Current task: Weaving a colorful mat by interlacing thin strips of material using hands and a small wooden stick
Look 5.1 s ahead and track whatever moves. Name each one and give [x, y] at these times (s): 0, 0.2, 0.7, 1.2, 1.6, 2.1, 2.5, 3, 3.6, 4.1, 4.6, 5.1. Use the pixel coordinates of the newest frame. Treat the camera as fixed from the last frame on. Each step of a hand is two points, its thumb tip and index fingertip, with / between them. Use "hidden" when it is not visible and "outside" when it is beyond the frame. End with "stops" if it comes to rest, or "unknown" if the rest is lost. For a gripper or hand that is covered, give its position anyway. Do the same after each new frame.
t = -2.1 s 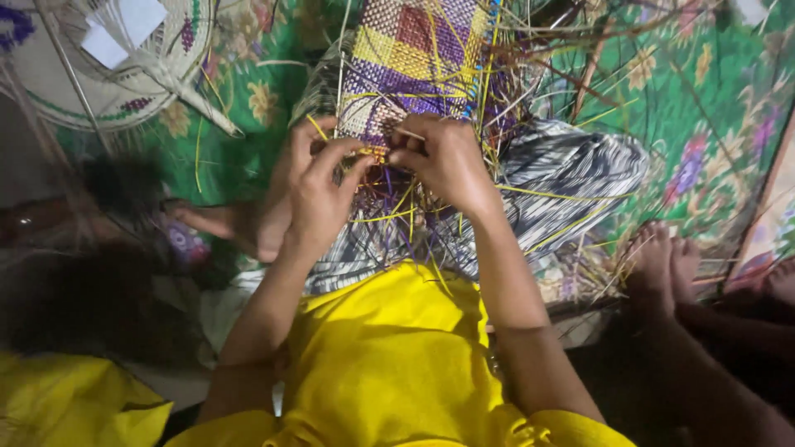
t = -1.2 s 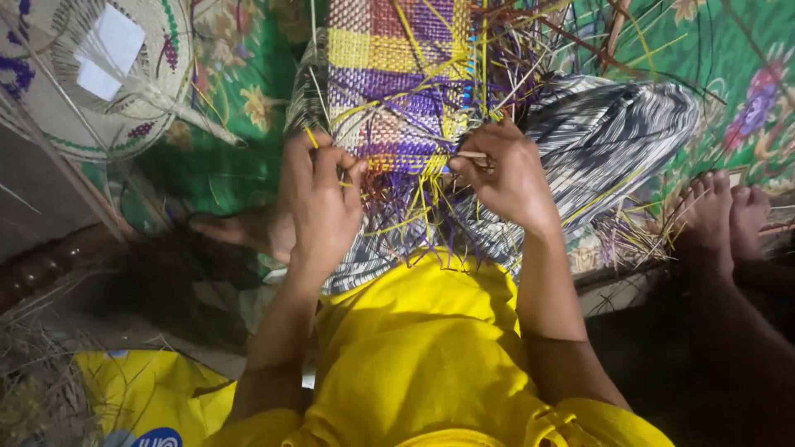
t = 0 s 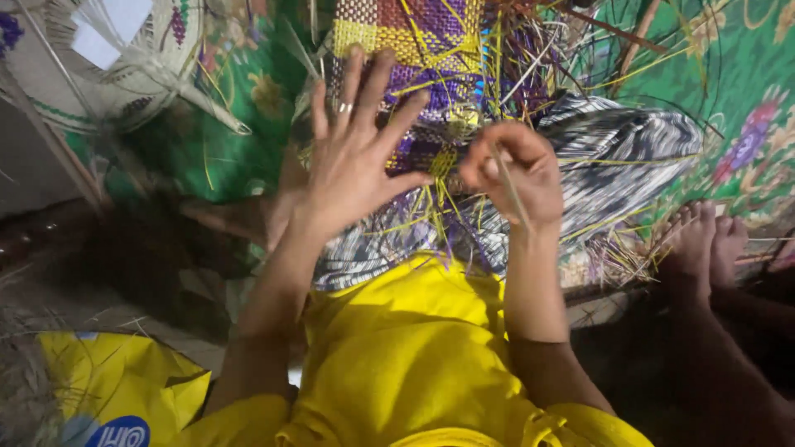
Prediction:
small wooden stick: [511, 189] [477, 154] [476, 190] [489, 202] [462, 179] [462, 185] [487, 211] [463, 225] [508, 180] [506, 178] [550, 197] [510, 180]
left hand: [431, 186]/[428, 90] [434, 176]/[428, 90] [427, 165]/[430, 86] [426, 164]/[429, 86] [429, 167]/[431, 84] [410, 158]/[430, 89] [394, 147]/[433, 88] [398, 149]/[430, 91] [434, 172]/[429, 89] [433, 170]/[430, 87] [385, 159]/[381, 142] [381, 153]/[368, 154]
right hand: [488, 166]/[488, 137] [510, 147]/[500, 140] [447, 178]/[457, 177] [439, 161]/[437, 171] [442, 154]/[448, 152] [430, 160]/[430, 166] [427, 166]/[430, 174] [417, 169]/[420, 176] [471, 168]/[479, 169] [463, 152]/[464, 154] [489, 167]/[493, 167] [449, 162]/[451, 165]

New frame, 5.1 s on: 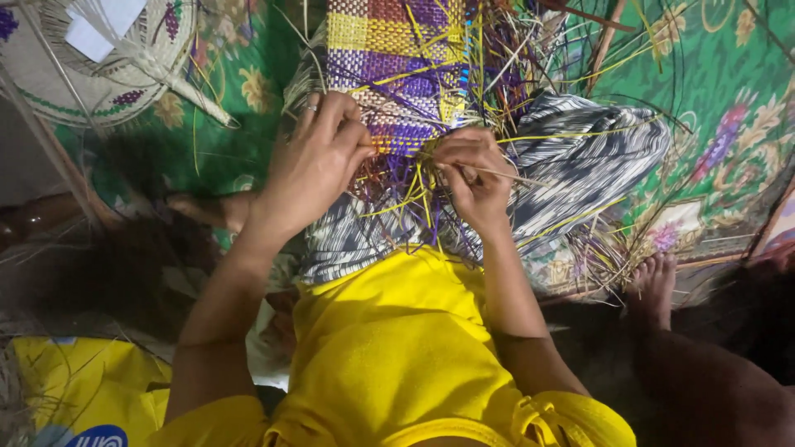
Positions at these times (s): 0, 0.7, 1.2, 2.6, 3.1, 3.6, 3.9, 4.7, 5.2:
small wooden stick: [497, 173] [520, 166] [499, 159] [484, 176] [472, 203] [480, 175] [486, 167] [506, 181] [503, 150]
left hand: [370, 147]/[357, 148] [363, 157]/[386, 153] [398, 158]/[408, 159] [384, 158]/[402, 164] [393, 156]/[402, 165] [402, 158]/[395, 155] [410, 150]/[405, 155] [413, 148]/[406, 147] [414, 139]/[409, 142]
right hand: [437, 156]/[439, 159] [454, 151]/[458, 154] [443, 153]/[447, 152] [432, 167]/[438, 162] [438, 171]/[435, 180] [431, 162]/[440, 165] [439, 157]/[449, 155] [449, 163]/[452, 166] [449, 148]/[455, 143]

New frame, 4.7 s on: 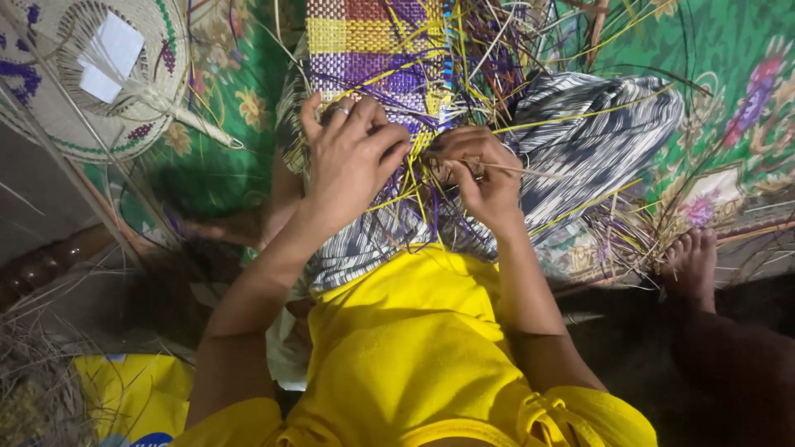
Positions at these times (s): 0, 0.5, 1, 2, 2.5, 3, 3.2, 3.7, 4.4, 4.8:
small wooden stick: [503, 168] [499, 136] [502, 137] [536, 65] [545, 31] [539, 24] [544, 24] [534, 29] [549, 16] [547, 21]
colorful checkered woven mat: [376, 68] [374, 67] [372, 59] [368, 27] [370, 33] [384, 31] [381, 33] [373, 34] [375, 18] [375, 25]
left hand: [407, 143]/[399, 143] [407, 134]/[402, 138] [407, 137]/[399, 136] [408, 126]/[396, 122] [400, 128]/[395, 125] [414, 127]/[405, 120] [413, 128]/[404, 125] [407, 130]/[399, 128] stops
right hand: [442, 155]/[446, 158] [444, 139]/[449, 134] [442, 131]/[444, 135] [528, 102]/[524, 92] [518, 49]/[538, 39] [525, 55]/[532, 40] [527, 44]/[531, 38] [518, 66]/[521, 51] [537, 51]/[532, 31] [532, 50]/[536, 41]

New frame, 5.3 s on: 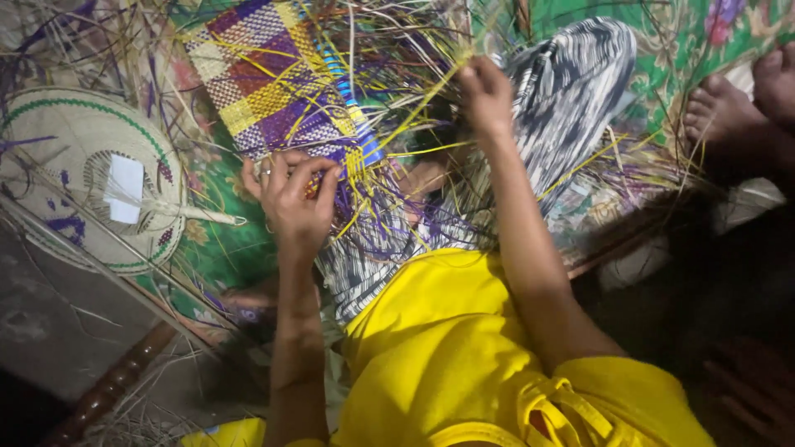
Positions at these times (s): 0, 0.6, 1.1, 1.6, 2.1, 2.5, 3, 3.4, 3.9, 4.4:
small wooden stick: [467, 43] [383, 227] [435, 129] [364, 219] [496, 53] [375, 266] [450, 110] [410, 118] [396, 114] [400, 128]
colorful checkered woven mat: [273, 93] [291, 115] [291, 115] [291, 115] [291, 115] [291, 115] [291, 115] [264, 128] [284, 115] [286, 114]
long thin yellow strip: [429, 97] [499, 95] [378, 152] [320, 240] [370, 209] [343, 257] [316, 211] [354, 180] [360, 169] [360, 174]
left hand: [340, 169]/[331, 166] [330, 208]/[320, 197] [191, 284]/[228, 302] [367, 228]/[342, 202] [244, 348]/[243, 354] [356, 228]/[360, 229] [305, 226]/[309, 228] [319, 188]/[313, 183] [348, 187]/[335, 179] [345, 183]/[335, 178]
right hand: [464, 73]/[460, 66] [388, 169]/[366, 166] [427, 112]/[419, 116] [371, 202]/[360, 192] [479, 83]/[476, 77] [369, 224]/[355, 207] [438, 134]/[449, 135] [386, 176]/[385, 169] [380, 164]/[384, 171] [380, 173]/[382, 171]

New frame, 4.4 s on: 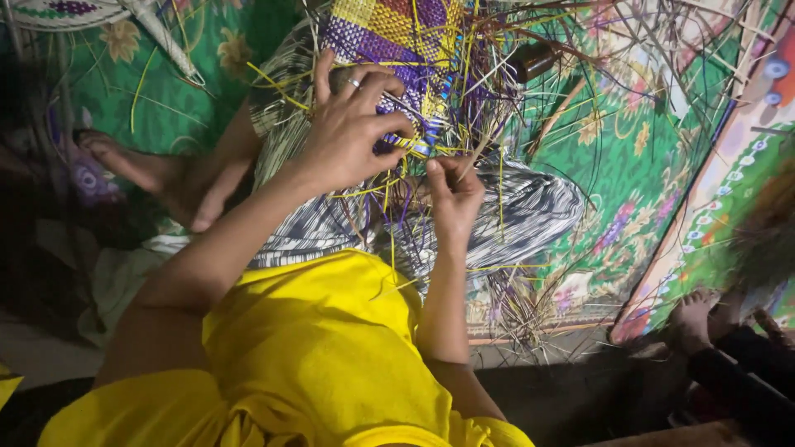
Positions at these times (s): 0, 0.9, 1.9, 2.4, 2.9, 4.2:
small wooden stick: [478, 149] [466, 161] [466, 154] [466, 150] [462, 133] [456, 193]
right hand: [428, 165]/[431, 166] [418, 164]/[417, 160] [424, 166]/[425, 163] [425, 156]/[425, 157] [427, 154]/[432, 147] [422, 170]/[430, 165]

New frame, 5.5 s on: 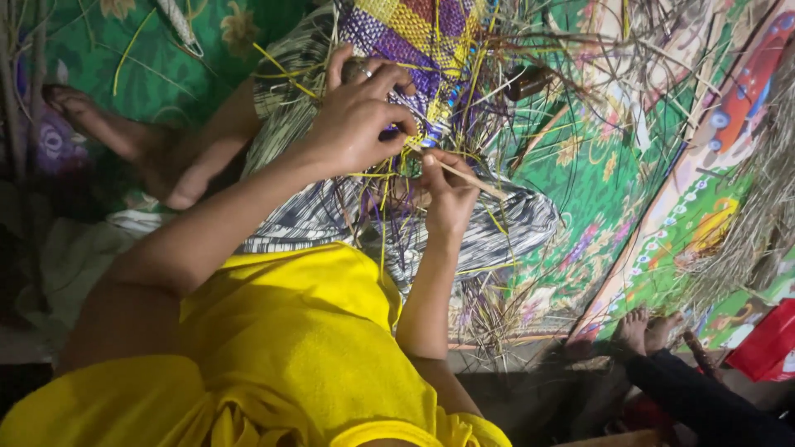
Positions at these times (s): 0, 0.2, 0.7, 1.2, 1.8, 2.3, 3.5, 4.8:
small wooden stick: [470, 178] [467, 172] [454, 165] [528, 187] [440, 157] [443, 147] [487, 115] [473, 90]
right hand: [425, 161]/[430, 154] [429, 158]/[431, 151] [427, 149]/[434, 148] [481, 174]/[475, 167] [416, 157]/[424, 151] [423, 155]/[423, 149] [429, 130]/[441, 122] [426, 124]/[433, 115]

